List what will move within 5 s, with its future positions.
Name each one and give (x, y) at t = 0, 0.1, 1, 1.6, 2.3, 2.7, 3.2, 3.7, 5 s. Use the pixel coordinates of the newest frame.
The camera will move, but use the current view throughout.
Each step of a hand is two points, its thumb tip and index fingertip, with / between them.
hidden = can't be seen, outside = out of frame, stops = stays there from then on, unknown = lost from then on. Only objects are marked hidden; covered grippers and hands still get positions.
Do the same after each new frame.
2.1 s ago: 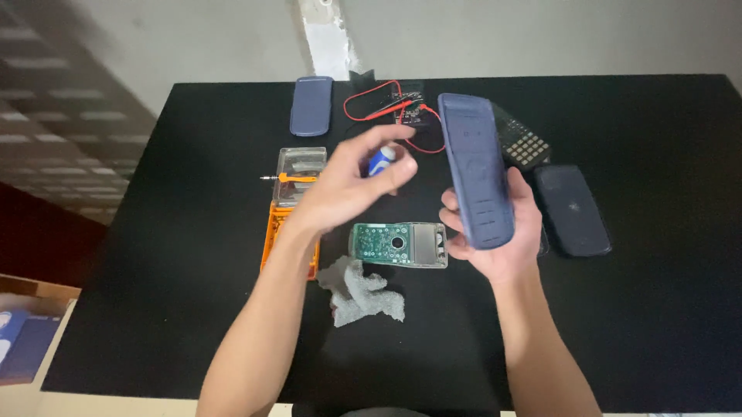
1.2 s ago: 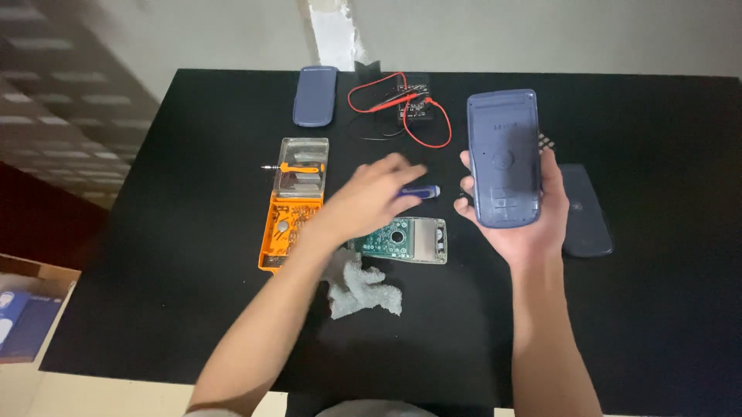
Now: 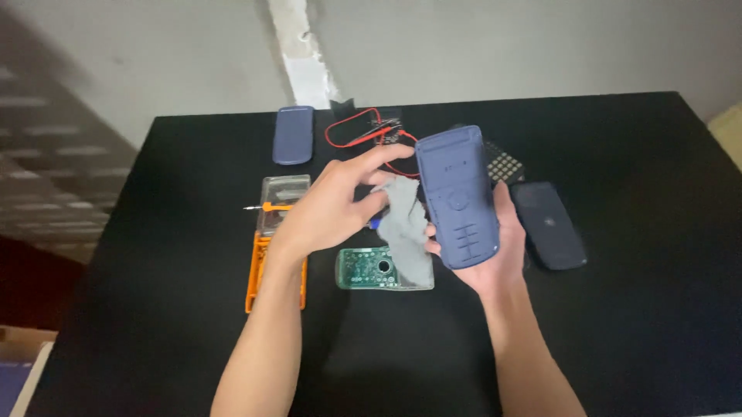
blue calculator slide cover: (458, 197) (457, 198) (507, 178) (466, 188) (430, 214) (436, 214) (441, 202) (436, 206) (449, 196)
gray cleaning cloth: (405, 226) (407, 224) (432, 219) (354, 172) (396, 176) (403, 176) (391, 180) (388, 181) (421, 207)
left hand: (381, 203)/(418, 155) (385, 200)/(420, 154) (423, 223)/(416, 225) (366, 155)/(369, 151) (376, 188)/(406, 178) (388, 189)/(413, 176) (368, 192)/(399, 191) (367, 195)/(397, 189) (402, 216)/(428, 217)
right hand: (500, 183)/(442, 176) (498, 179)/(439, 177) (554, 175)/(512, 149) (502, 176)/(459, 160) (450, 194)/(425, 200) (455, 194)/(428, 199) (465, 184)/(433, 188) (456, 191)/(426, 190) (476, 185)/(453, 179)

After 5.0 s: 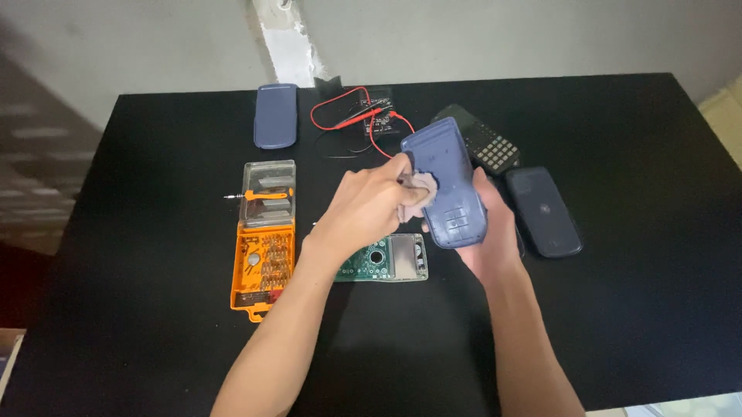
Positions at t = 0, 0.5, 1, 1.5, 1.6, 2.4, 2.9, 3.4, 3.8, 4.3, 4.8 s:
blue calculator slide cover: (446, 183) (450, 182) (430, 195) (438, 193) (442, 188) (416, 206) (425, 208) (431, 192) (435, 192) (439, 189) (439, 186)
gray cleaning cloth: (417, 195) (397, 161) (414, 175) (419, 179) (405, 174) (390, 156) (416, 172) (431, 188) (427, 195) (433, 193) (441, 194)
left hand: (397, 204)/(425, 205) (392, 168)/(406, 164) (410, 179)/(424, 181) (409, 182)/(418, 187) (401, 180)/(411, 191) (378, 159)/(401, 155) (413, 170)/(412, 173) (430, 192)/(440, 191) (421, 198)/(438, 198) (417, 192)/(446, 195) (421, 206)/(462, 197)
right hand: (477, 171)/(451, 164) (484, 165)/(432, 164) (450, 178)/(419, 189) (457, 176)/(428, 180) (469, 170)/(435, 176) (432, 184)/(402, 196) (438, 183)/(413, 196) (455, 176)/(429, 179) (460, 173)/(435, 175) (469, 169)/(440, 168) (470, 171)/(439, 164)

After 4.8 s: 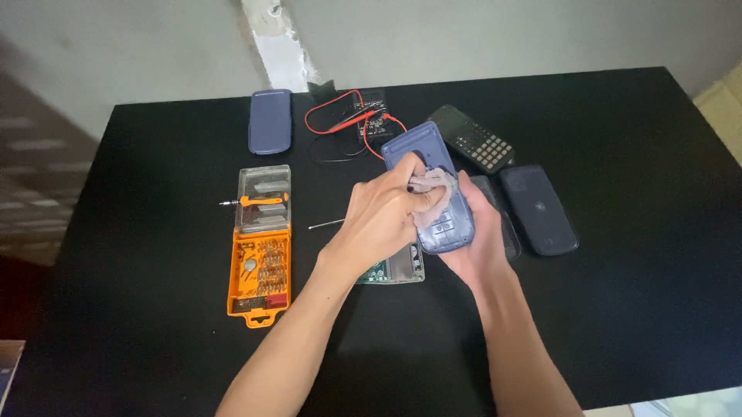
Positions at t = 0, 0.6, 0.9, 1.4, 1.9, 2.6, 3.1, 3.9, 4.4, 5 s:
blue calculator slide cover: (429, 188) (432, 185) (420, 193) (423, 195) (426, 191) (432, 187) (435, 186) (439, 185) (449, 180) (579, 253)
gray cleaning cloth: (431, 196) (425, 198) (429, 201) (437, 213) (451, 221) (451, 239) (427, 227) (432, 198) (447, 216) (354, 232)
left hand: (411, 208)/(452, 199) (420, 212)/(441, 200) (437, 205)/(430, 186) (429, 219)/(441, 219) (438, 220)/(456, 224) (425, 242)/(447, 256) (403, 231)/(416, 243) (414, 212)/(422, 201) (420, 232)/(430, 233) (337, 240)/(375, 231)
right hand: (460, 172)/(429, 166) (469, 172)/(445, 165) (451, 178)/(424, 173) (451, 182)/(428, 175) (458, 182)/(440, 180) (459, 158)/(441, 200) (464, 165)/(448, 177) (466, 171)/(430, 172) (474, 167)/(436, 171) (604, 209)/(591, 203)

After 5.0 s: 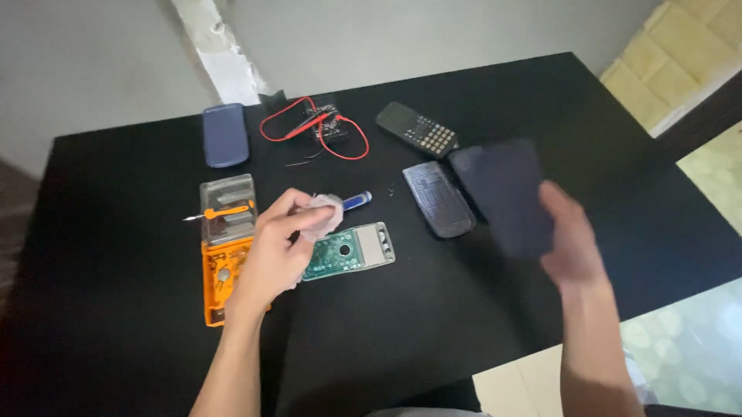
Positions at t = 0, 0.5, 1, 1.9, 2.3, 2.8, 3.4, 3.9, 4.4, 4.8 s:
blue calculator slide cover: (514, 199) (461, 225) (421, 197) (402, 213) stops
gray cleaning cloth: (322, 218) (314, 218) (310, 217) (314, 216) (311, 217) (308, 216) (307, 216) (283, 217) (297, 247) (292, 261)
left hand: (307, 227)/(342, 213) (307, 227)/(331, 214) (303, 228)/(325, 215) (308, 225)/(325, 214) (303, 225)/(322, 214) (298, 224)/(317, 214) (299, 227)/(317, 216) (280, 226)/(296, 217) (294, 251)/(309, 246) (296, 259)/(311, 255)
right hand: (531, 165)/(524, 164) (481, 211)/(482, 202) (442, 181)/(440, 170) (420, 199)/(424, 202) (420, 196)/(426, 204) (426, 197)/(432, 201) (427, 201)/(444, 195) (363, 268)/(365, 217) (386, 255)/(360, 216) (385, 217)/(398, 191)

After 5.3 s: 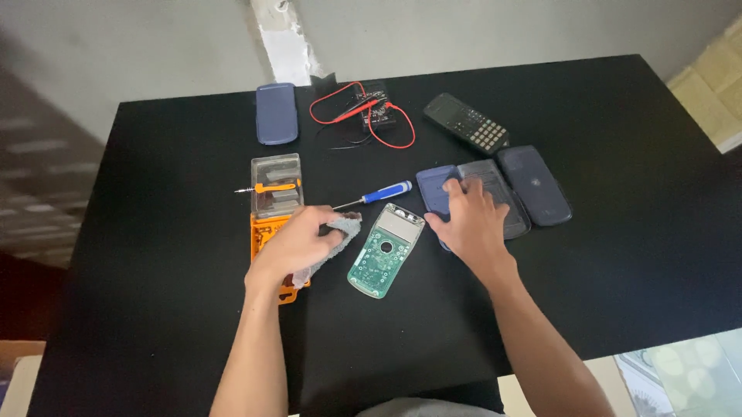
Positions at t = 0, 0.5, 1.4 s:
blue calculator slide cover: (446, 206) (454, 195) (453, 230)
right hand: (432, 217)/(449, 192) (456, 201)/(461, 210) (435, 252)/(443, 255)

